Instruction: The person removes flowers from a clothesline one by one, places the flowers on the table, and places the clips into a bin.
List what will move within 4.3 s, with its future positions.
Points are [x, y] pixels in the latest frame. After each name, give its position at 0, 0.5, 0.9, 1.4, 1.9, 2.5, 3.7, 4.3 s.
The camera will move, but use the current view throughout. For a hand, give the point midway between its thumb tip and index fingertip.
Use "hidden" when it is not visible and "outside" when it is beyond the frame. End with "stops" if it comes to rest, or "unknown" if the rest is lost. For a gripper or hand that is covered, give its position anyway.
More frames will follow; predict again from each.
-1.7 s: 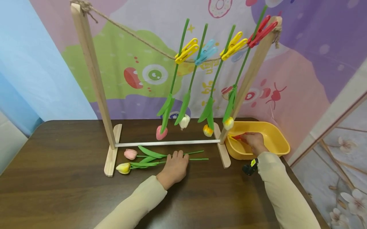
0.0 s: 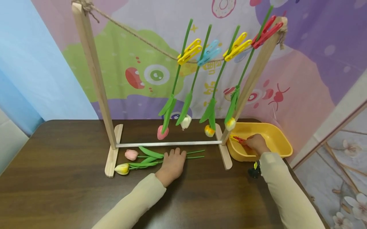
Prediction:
left hand: [181, 156] [175, 156] [164, 154] [152, 139] [159, 111] [169, 86] [180, 77] [183, 76]
right hand: [240, 140] [240, 135] [238, 134] [223, 125] [205, 97] [196, 63] [194, 49] [194, 57]

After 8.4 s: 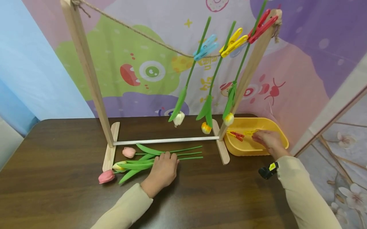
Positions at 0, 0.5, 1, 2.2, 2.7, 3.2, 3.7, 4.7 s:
yellow clothespin: [252, 133] [249, 135] [246, 137] [245, 138] [245, 139] [244, 139] [246, 141] [246, 141]
left hand: [175, 159] [177, 160] [175, 162] [175, 159] [174, 159] [174, 158] [170, 158] [162, 135]
right hand: [249, 132] [246, 133] [245, 134] [243, 143] [243, 144] [243, 138] [240, 130] [225, 116]

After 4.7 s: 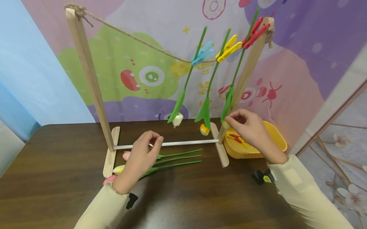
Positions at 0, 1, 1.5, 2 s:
left hand: [161, 138] [168, 105] [175, 88] [178, 78]
right hand: [223, 119] [215, 80] [213, 56] [209, 48]

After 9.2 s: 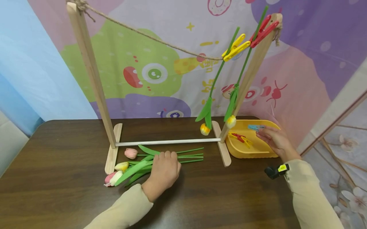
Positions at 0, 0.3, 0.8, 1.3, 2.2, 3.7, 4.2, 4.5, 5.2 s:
white tulip: [153, 161] [154, 163] [154, 167] [154, 167] [154, 167] [157, 173] stops
light blue clothespin: [256, 128] [256, 129] [255, 130] [255, 133] [253, 136] [249, 138] stops
right hand: [255, 128] [255, 128] [254, 130] [253, 131] [251, 134] [247, 142] [247, 141] [247, 141] [249, 138]

